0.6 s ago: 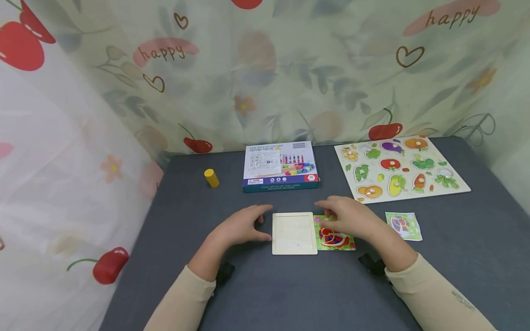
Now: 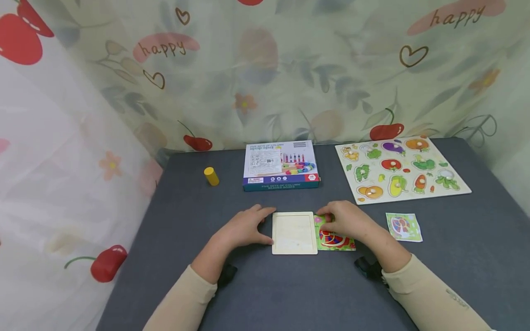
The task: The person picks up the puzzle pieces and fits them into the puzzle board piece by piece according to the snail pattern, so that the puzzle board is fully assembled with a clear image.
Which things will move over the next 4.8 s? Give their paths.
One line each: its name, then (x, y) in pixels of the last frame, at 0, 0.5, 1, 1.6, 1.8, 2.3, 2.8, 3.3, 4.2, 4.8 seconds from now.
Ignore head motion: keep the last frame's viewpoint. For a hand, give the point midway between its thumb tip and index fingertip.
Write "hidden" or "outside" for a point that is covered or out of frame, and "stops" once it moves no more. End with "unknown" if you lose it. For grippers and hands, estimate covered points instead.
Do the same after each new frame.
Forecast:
green corner jigsaw piece with pink flower: (320, 221) (320, 220) (319, 220) (319, 220) (319, 219) (326, 207) (328, 194) (317, 196) (285, 212) (281, 220)
right hand: (316, 220) (316, 220) (316, 219) (317, 219) (318, 219) (325, 208) (328, 196) (318, 199) (288, 212) (284, 219)

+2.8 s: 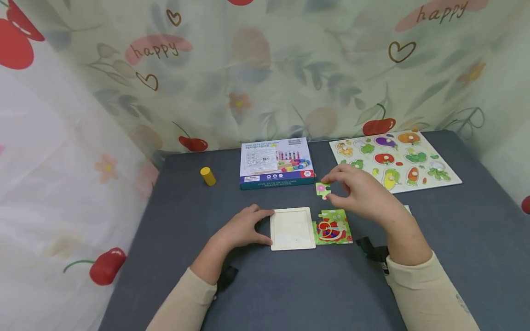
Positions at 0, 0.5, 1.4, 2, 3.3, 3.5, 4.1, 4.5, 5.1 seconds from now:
green corner jigsaw piece with pink flower: (323, 189) (312, 191) (282, 208) (278, 217) stops
right hand: (323, 192) (313, 194) (284, 209) (281, 216) (280, 216) (280, 216) (280, 209) (284, 202) (301, 190)

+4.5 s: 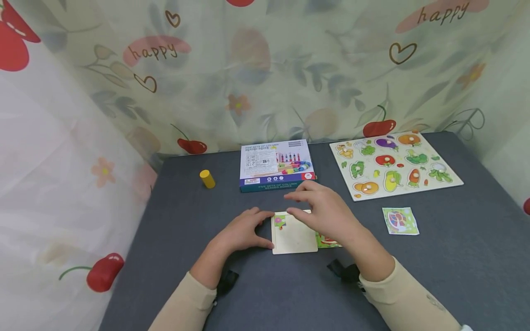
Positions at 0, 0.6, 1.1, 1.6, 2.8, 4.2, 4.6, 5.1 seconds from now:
green edge jigsaw piece with two side tabs: (329, 217) (329, 217) (329, 217) (329, 217) (329, 217) (328, 216) (330, 207) (334, 193)
right hand: (285, 205) (303, 193) (321, 190) (331, 189) (330, 215) (329, 217) (330, 208) (335, 195)

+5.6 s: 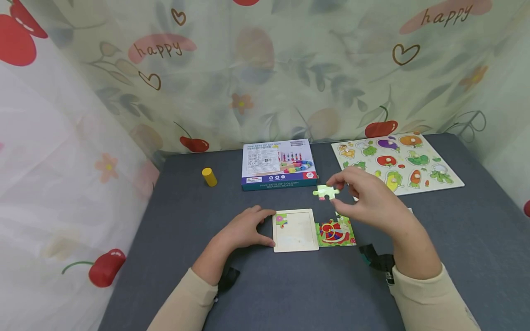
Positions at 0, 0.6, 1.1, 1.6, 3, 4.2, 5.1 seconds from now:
green edge jigsaw piece with two side tabs: (325, 192) (305, 200) (296, 206) (293, 211) (292, 217) stops
right hand: (328, 194) (308, 203) (298, 207) (296, 210) (294, 216) (295, 219) (305, 206)

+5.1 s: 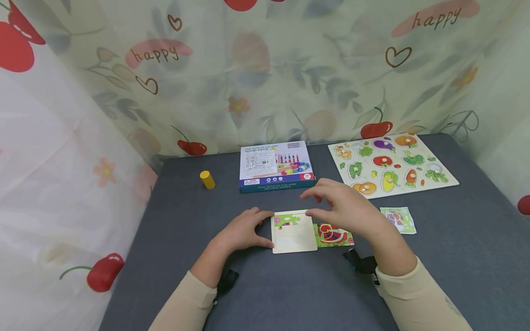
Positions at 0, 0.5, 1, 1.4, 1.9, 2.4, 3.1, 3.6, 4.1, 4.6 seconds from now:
right hand: (303, 207) (319, 198) (337, 189) (344, 193) (344, 206) (338, 213) stops

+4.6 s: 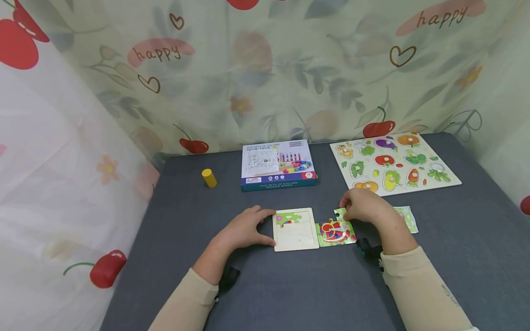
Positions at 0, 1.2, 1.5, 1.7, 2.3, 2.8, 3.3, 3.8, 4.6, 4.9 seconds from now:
green corner jigsaw piece with pale spots: (341, 213) (343, 196) (342, 186) (342, 183) (339, 181) (322, 191) (307, 199) (302, 205) (305, 215) (305, 216)
right hand: (338, 213) (338, 198) (339, 188) (339, 183) (337, 180) (323, 191) (308, 198) (302, 203) (303, 211) (303, 213)

